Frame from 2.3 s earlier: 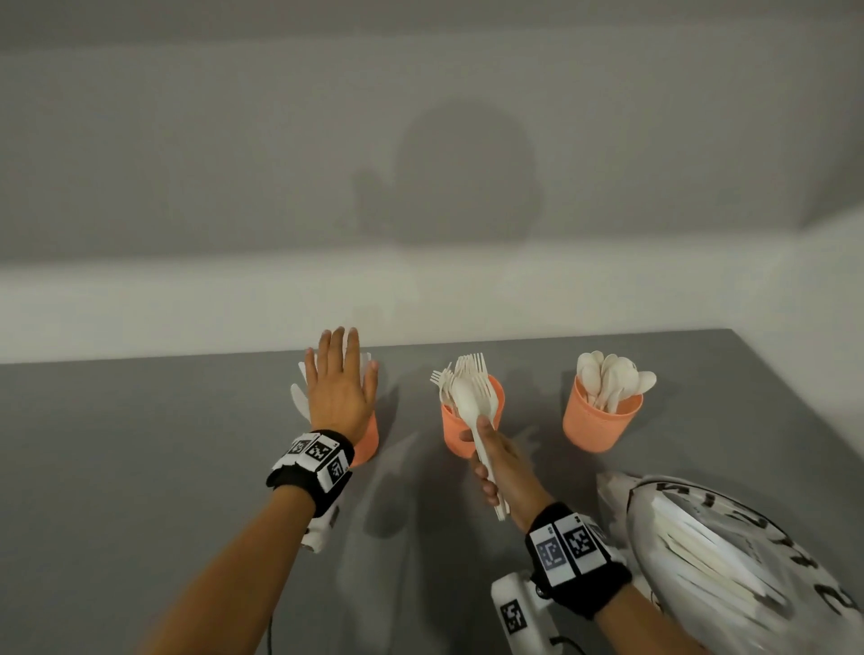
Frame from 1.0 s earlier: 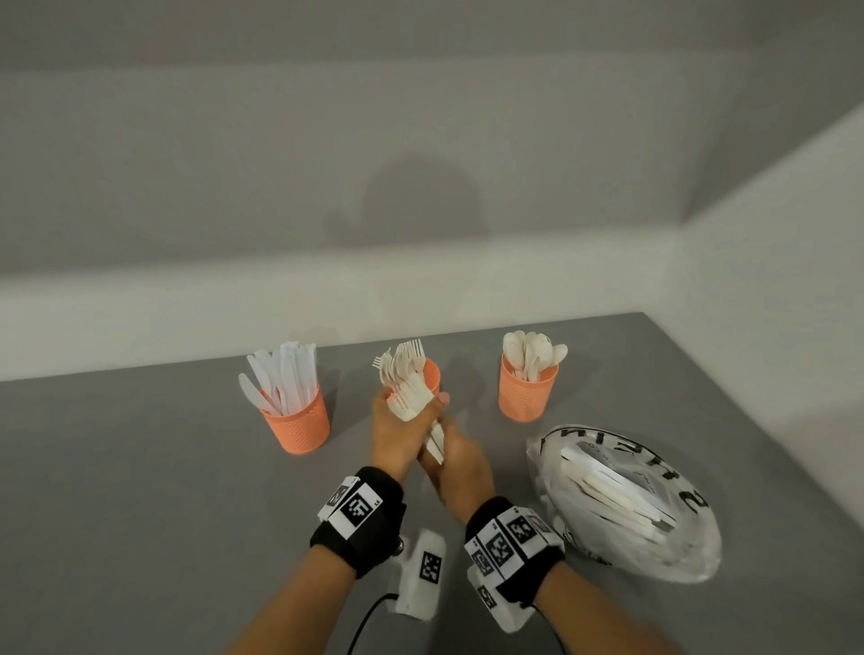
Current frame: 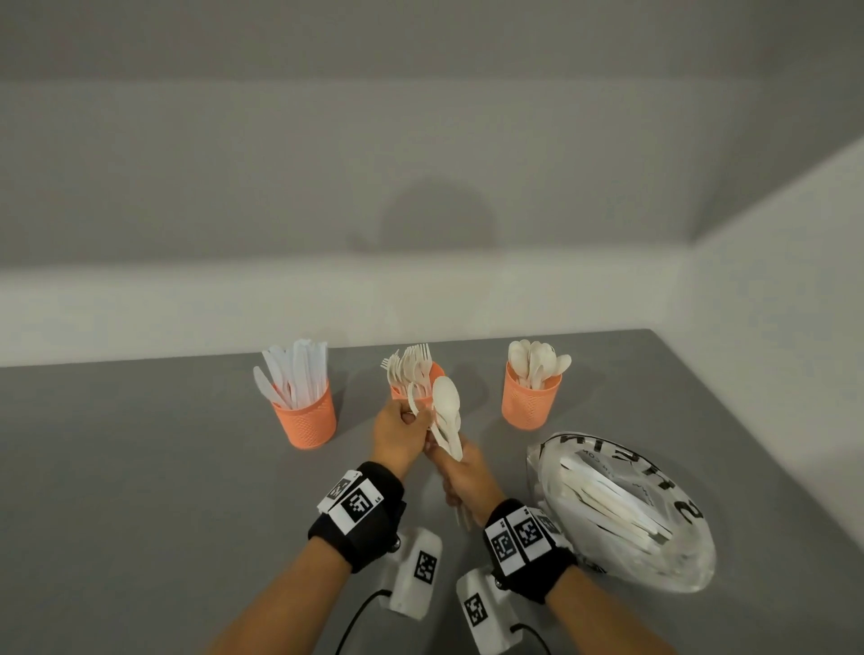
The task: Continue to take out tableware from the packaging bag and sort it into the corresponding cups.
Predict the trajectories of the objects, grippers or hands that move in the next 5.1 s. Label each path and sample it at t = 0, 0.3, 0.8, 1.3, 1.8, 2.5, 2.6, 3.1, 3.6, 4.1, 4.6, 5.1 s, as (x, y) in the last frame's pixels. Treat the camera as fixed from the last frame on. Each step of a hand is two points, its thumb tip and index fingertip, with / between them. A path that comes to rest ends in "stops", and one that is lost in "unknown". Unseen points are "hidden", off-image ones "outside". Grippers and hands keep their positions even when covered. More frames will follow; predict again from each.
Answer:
small bunch of white plastic spoons: (448, 425) (457, 435) (455, 433) (459, 435) (446, 434) (478, 429) (497, 410) (596, 323) (576, 341) (557, 358) hidden hidden
small bunch of white plastic forks: hidden (402, 421) (415, 441) (392, 431) (404, 413) (400, 454) (395, 438) (406, 317) (419, 339) (427, 357) hidden hidden
left hand: (425, 408)/(424, 413) (380, 395)/(393, 392) (445, 421)/(444, 428) (408, 404)/(414, 410) (422, 407)/(422, 407) (403, 425)/(414, 436) (407, 404)/(408, 424) (412, 292)/(425, 325) (428, 321)/(433, 342) (439, 354)/(425, 346) (432, 368)/(426, 367) (456, 367)/(427, 338)
right hand: (425, 442)/(426, 441) (450, 428)/(434, 448) (455, 416)/(434, 454) (463, 418)/(437, 441) (450, 412)/(418, 436) (469, 435)/(454, 426) (486, 418)/(476, 402) (572, 337)/(574, 326) (554, 362)/(552, 348) (543, 350)/(561, 334) (545, 332)/(540, 340) (513, 341)/(533, 324)

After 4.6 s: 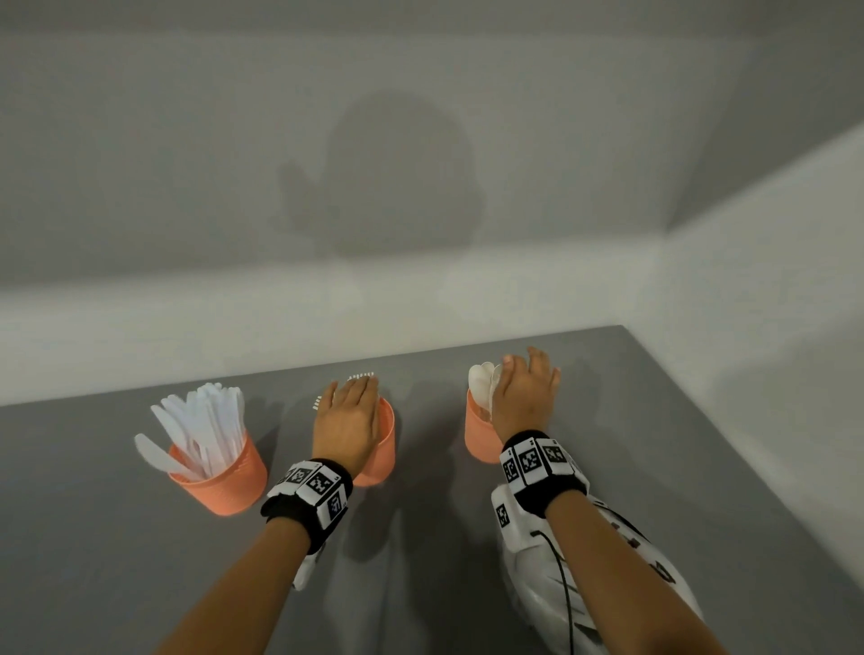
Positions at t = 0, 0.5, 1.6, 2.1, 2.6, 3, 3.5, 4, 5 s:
clear plastic packaging bag with black lettering: (556, 590) (556, 590) (592, 603) (563, 599) (561, 605) (564, 605) (574, 641) (620, 635) (620, 635)
bunch of mixed white plastic cutlery: hidden hidden (566, 537) (530, 526) (536, 537) (541, 533) (554, 495) (448, 465) (306, 503)
left hand: (376, 412)/(371, 405) (405, 409)/(370, 369) (526, 578)/(539, 525) (497, 541)/(509, 487) (485, 530)/(492, 484) (478, 526)/(490, 483) (520, 569)/(542, 511) (382, 506)/(431, 531) (330, 463)/(344, 476)
right hand: (510, 358)/(506, 362) (473, 370)/(496, 344) (551, 558)/(558, 518) (521, 559)/(529, 501) (557, 575)/(544, 516) (556, 579)/(548, 533) (536, 529)/(534, 513) (412, 447)/(412, 448) (281, 532)/(280, 543)

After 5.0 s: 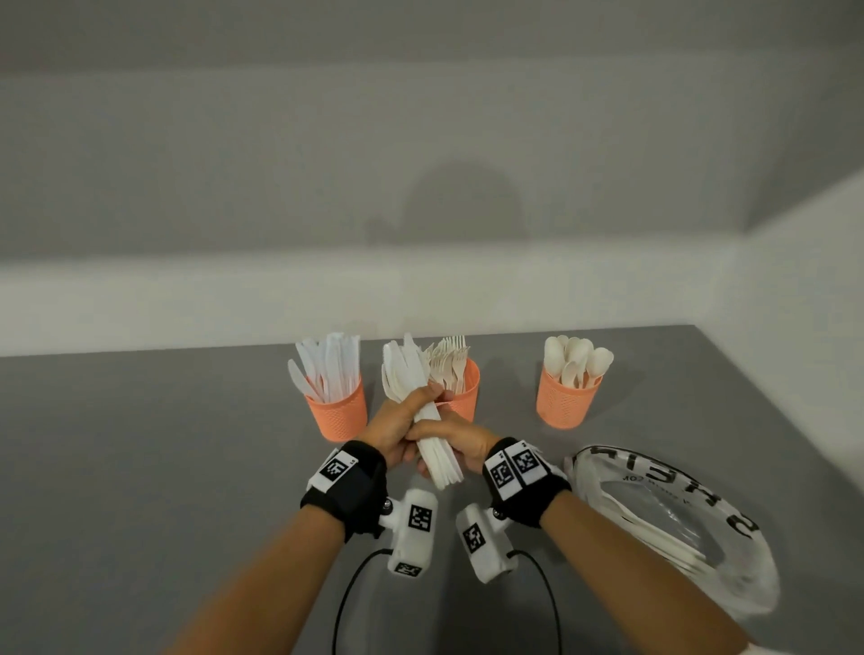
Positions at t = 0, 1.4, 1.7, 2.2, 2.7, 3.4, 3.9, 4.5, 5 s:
bunch of mixed white plastic cutlery: (421, 412) (464, 408) (484, 418) (445, 434) (453, 424) (466, 405) (452, 414) (457, 396) (456, 392)
few white plastic knives: hidden (440, 421) (399, 412) (409, 417) (387, 379) (410, 408) (394, 418) (284, 314) (320, 349)
left hand: (439, 385)/(450, 396) (442, 401)/(453, 411) (409, 388)/(416, 391) (452, 397)/(444, 397) (420, 372)/(417, 374) (440, 389)/(432, 409) (385, 388)/(401, 404) (302, 293)/(312, 325) (340, 345)/(339, 344)
right hand: (401, 431)/(402, 436) (443, 414)/(449, 437) (454, 418)/(462, 427) (427, 446)/(426, 449) (438, 422)/(425, 432) (443, 388)/(448, 394) (433, 406)/(425, 415) (437, 390)/(436, 404) (437, 393)/(434, 406)

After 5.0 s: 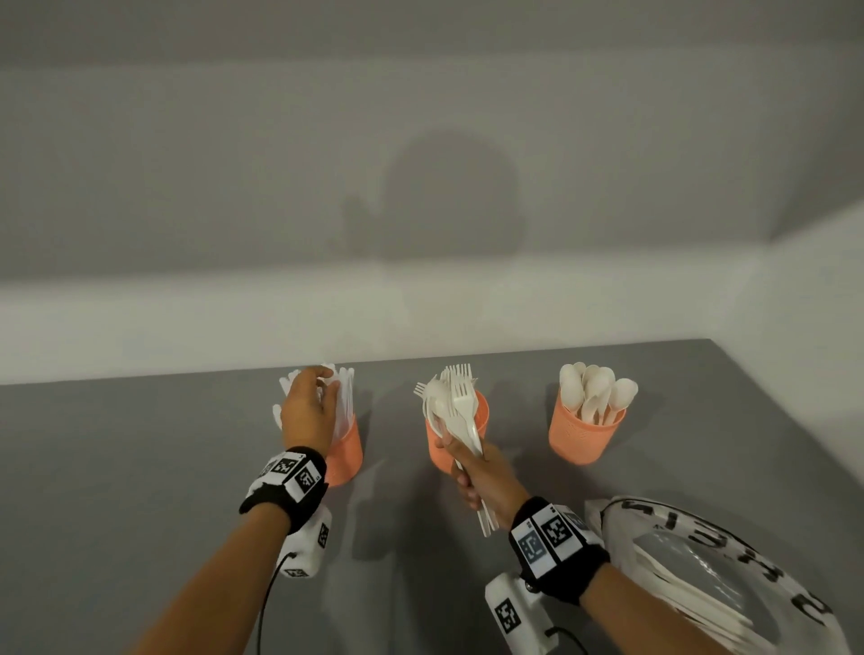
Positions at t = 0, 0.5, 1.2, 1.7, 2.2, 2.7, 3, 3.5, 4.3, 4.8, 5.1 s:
bunch of mixed white plastic cutlery: (464, 435) (465, 434) (483, 455) (518, 461) (516, 455) (517, 443) (517, 436) (517, 430) (525, 428) (507, 423) hidden
handful of white plastic forks: hidden hidden hidden (438, 436) (466, 439) (465, 436) (470, 447) stops
left hand: (331, 380)/(329, 377) (337, 375)/(312, 362) (464, 434)/(475, 474) (462, 423)/(463, 424) (509, 448)/(500, 444) (491, 440)/(499, 448) (509, 441)/(510, 447) (471, 435)/(489, 441) (473, 427)/(491, 435) (507, 429)/(502, 442) (494, 424)/(495, 448)
right hand: (443, 437)/(439, 450) (453, 430)/(439, 447) (465, 443)/(454, 468) (497, 460)/(497, 474) (510, 453)/(501, 484) (511, 439)/(484, 447) (515, 436)/(494, 439) (510, 442)/(495, 443) (522, 450)/(510, 449) (520, 451)/(508, 447) (516, 447)/(514, 454)

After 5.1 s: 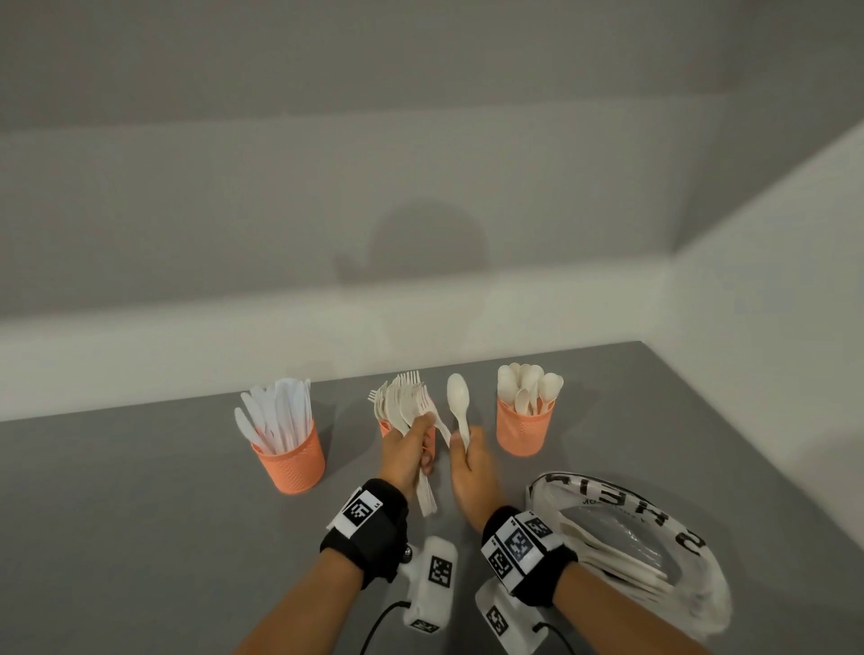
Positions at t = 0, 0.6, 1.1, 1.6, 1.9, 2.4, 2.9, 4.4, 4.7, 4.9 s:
clear plastic packaging bag with black lettering: (633, 551) (633, 551) (633, 551) (633, 551) (633, 551) (633, 551) (633, 551) (614, 563) (602, 556) (611, 553)
handful of white plastic forks: (409, 435) (393, 437) (427, 424) (383, 349) (390, 366) (414, 380) hidden hidden hidden hidden
single white plastic spoon: (460, 408) (441, 438) (475, 405) (580, 349) (579, 362) (541, 384) hidden hidden hidden hidden
left hand: (431, 416)/(431, 434) (420, 405)/(417, 437) (453, 398)/(454, 419) (400, 332)/(413, 353) (407, 354)/(421, 370) (433, 378)/(421, 371) (441, 374)/(430, 349) (566, 529)/(560, 495) (550, 507)/(563, 488) (550, 495)/(571, 486)
right hand: (452, 434)/(451, 442) (445, 458)/(427, 450) (467, 412)/(457, 389) (581, 331)/(577, 323) (567, 354)/(564, 345) (536, 386)/(538, 373) (512, 371)/(523, 353) (596, 572)/(579, 509) (575, 545)/(570, 511) (589, 551)/(576, 520)

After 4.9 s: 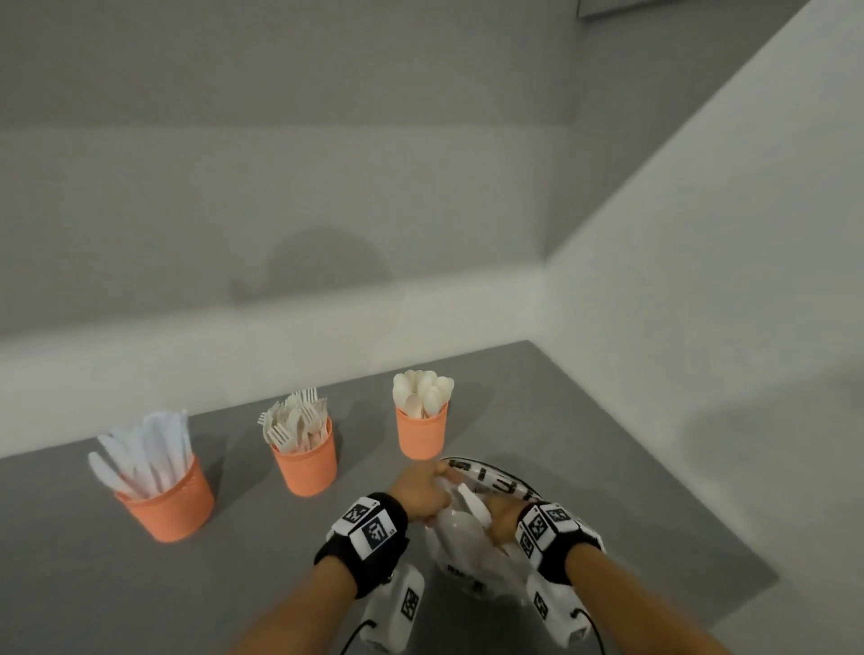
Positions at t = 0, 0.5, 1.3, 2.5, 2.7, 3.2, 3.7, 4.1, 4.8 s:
clear plastic packaging bag with black lettering: (482, 537) (469, 559) (464, 560) (462, 554) (466, 553) (467, 549) (468, 557) (466, 533) (466, 533)
bundle of white plastic spoons and other cutlery: (474, 506) (455, 528) (452, 528) (456, 502) (460, 499) (466, 465) (462, 473) (470, 422) (300, 429)
left hand: (442, 494)/(462, 482) (432, 506)/(453, 495) (407, 505)/(410, 489) (407, 505)/(419, 495) (417, 509)/(426, 498) (408, 504)/(422, 488) (431, 499)/(442, 491) (408, 452)/(421, 453) (275, 460)/(293, 476)
right hand: (484, 541)/(474, 514) (472, 547)/(457, 541) (462, 546)/(451, 505) (461, 543)/(462, 513) (461, 543)/(462, 511) (458, 509)/(450, 486) (441, 524)/(461, 490) (441, 457)/(458, 450) (259, 440)/(277, 437)

